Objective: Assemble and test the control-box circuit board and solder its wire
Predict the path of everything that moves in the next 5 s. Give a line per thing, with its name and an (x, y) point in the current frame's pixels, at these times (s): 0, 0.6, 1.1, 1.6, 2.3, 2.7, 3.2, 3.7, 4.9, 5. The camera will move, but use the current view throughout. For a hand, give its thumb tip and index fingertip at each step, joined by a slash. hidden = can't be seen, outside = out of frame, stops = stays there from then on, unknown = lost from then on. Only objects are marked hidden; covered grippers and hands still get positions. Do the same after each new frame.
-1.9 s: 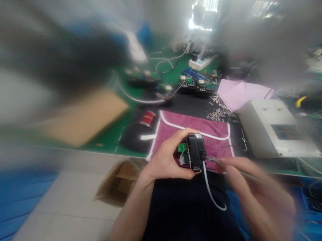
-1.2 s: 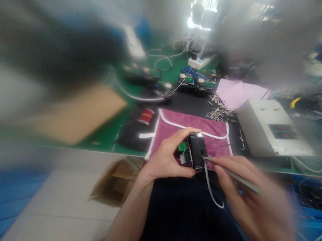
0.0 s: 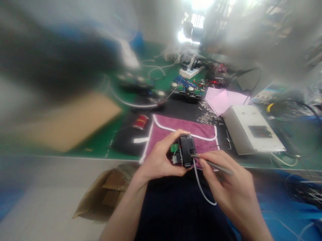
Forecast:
small metal wrench: (212, 164) (213, 152) (219, 164) (214, 172) (216, 165) (211, 168) (213, 153) (222, 166) (214, 170) (213, 171)
right hand: (203, 164)/(199, 160) (209, 150)/(204, 151) (210, 165)/(206, 161) (204, 171)/(199, 164) (205, 165)/(200, 162) (202, 166)/(197, 162) (210, 150)/(205, 151) (213, 165)/(209, 160) (205, 168)/(199, 164) (203, 169)/(198, 163)

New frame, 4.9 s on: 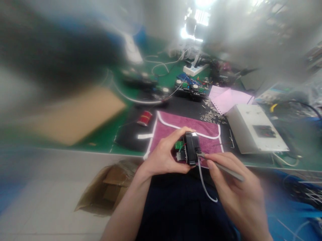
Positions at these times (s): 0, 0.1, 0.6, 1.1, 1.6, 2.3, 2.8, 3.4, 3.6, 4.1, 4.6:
small metal wrench: (220, 167) (219, 168) (225, 156) (218, 170) (221, 165) (222, 159) (217, 168) (221, 161) (218, 163) (218, 167) (218, 167)
right hand: (210, 165)/(205, 160) (209, 166)/(204, 160) (213, 159)/(209, 156) (208, 167)/(203, 160) (210, 164)/(205, 161) (210, 159)/(207, 156) (208, 166)/(203, 159) (209, 163)/(204, 159) (207, 162)/(202, 157) (208, 165)/(202, 160) (208, 167)/(203, 160)

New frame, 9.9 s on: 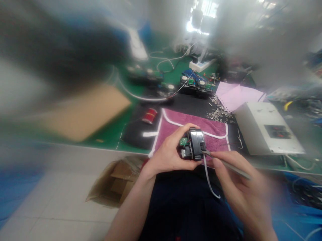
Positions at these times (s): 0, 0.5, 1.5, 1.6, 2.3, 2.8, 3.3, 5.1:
small metal wrench: (226, 165) (227, 165) (226, 165) (227, 166) (232, 168) (232, 167) (236, 167) hidden
right hand: (215, 165)/(211, 158) (214, 165)/(211, 158) (215, 164)/(211, 158) (215, 164)/(211, 158) (220, 168)/(216, 162) (219, 165)/(216, 160) (224, 166)/(223, 159) unknown

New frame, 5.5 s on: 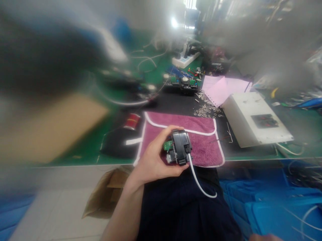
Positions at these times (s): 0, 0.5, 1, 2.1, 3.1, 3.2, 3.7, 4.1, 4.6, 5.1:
small metal wrench: hidden hidden (286, 188) (227, 133) (223, 129) stops

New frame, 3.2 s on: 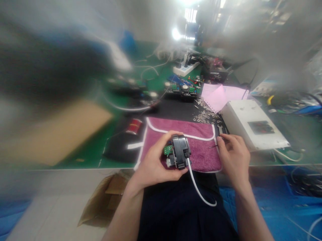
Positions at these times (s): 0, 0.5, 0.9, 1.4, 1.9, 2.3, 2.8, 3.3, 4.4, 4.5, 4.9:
right hand: (220, 139)/(221, 136) (220, 141)/(218, 139) (219, 141)/(218, 140) (219, 141)/(218, 140) (219, 141)/(218, 140) (219, 141)/(218, 140) (219, 141)/(218, 140) (219, 141)/(218, 140) (223, 142)/(222, 140) (228, 154)/(226, 150) (223, 200)/(219, 197)

